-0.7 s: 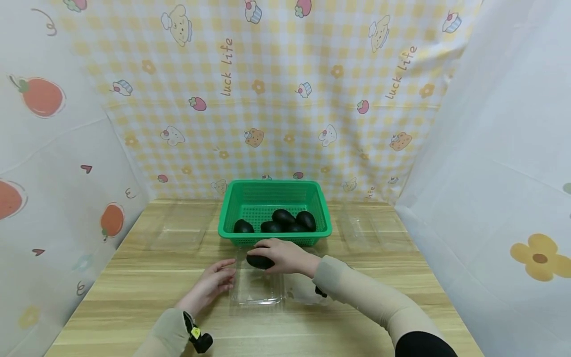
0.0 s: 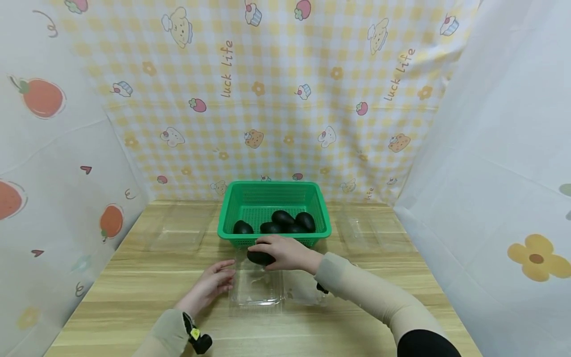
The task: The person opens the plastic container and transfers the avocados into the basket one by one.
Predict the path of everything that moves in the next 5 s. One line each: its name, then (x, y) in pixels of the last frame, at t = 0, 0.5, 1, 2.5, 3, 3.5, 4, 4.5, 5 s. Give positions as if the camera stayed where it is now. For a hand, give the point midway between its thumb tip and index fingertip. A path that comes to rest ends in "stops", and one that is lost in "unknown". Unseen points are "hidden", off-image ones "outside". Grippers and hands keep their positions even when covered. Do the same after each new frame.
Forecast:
dark avocado: (261, 257) (262, 253) (262, 249) (261, 235) (262, 227) (262, 219) (260, 212) (257, 203) (259, 195)
right hand: (253, 262) (252, 259) (254, 254) (253, 238) (253, 232) (254, 223) (251, 215) (249, 206) (250, 197)

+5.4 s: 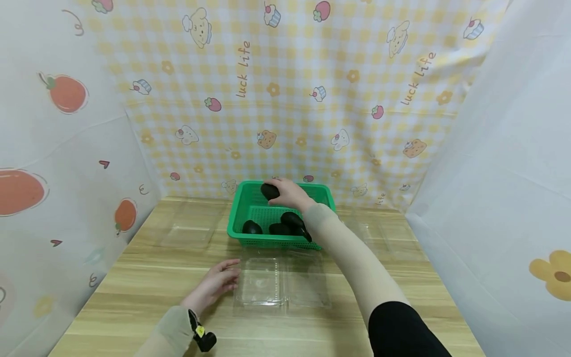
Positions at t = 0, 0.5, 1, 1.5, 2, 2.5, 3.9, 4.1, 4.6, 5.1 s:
dark avocado: (270, 191) (266, 195) (263, 203) (263, 211) (262, 215) (261, 218) stops
right hand: (261, 193) (257, 196) (254, 204) (255, 212) (253, 216) (252, 218) (256, 221) stops

